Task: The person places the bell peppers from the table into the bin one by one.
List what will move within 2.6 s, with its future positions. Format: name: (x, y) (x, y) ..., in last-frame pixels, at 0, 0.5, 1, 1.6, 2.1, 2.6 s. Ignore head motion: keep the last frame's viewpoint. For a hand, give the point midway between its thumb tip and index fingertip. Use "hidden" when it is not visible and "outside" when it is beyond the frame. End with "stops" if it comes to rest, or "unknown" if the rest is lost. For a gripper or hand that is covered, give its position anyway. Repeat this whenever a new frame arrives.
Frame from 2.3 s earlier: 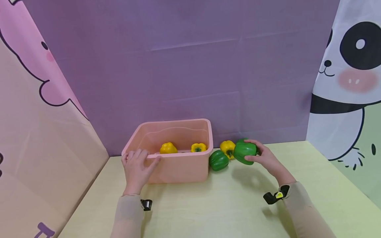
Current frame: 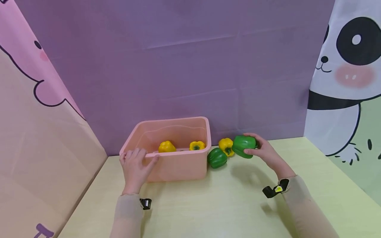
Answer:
green bell pepper: (244, 147) (242, 144) (242, 140) (236, 138) (230, 133) (222, 127)
right hand: (238, 142) (236, 140) (236, 136) (229, 134) (223, 129) (215, 123)

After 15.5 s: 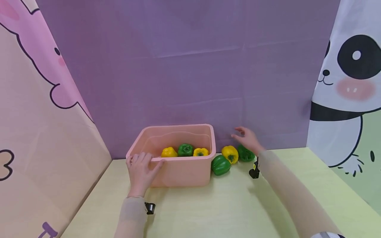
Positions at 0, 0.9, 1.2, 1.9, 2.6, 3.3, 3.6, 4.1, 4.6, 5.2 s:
green bell pepper: (246, 153) (244, 153) (245, 154) (248, 157) (248, 154) (246, 152) (245, 150) (241, 147) (238, 144) (234, 137)
right hand: (227, 132) (232, 145) (233, 146) (234, 152) (236, 150) (234, 148) (232, 146) (229, 144) (226, 140) (221, 134)

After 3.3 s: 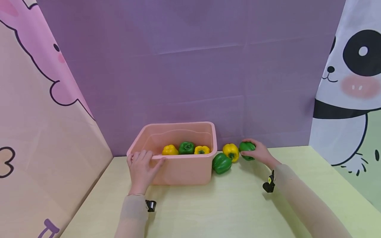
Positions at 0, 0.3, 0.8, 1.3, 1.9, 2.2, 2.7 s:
green bell pepper: (248, 151) (247, 148) (243, 146) (239, 142) (236, 135) (233, 131) (228, 128)
right hand: (235, 146) (234, 144) (231, 142) (227, 138) (223, 132) (220, 129) (216, 124)

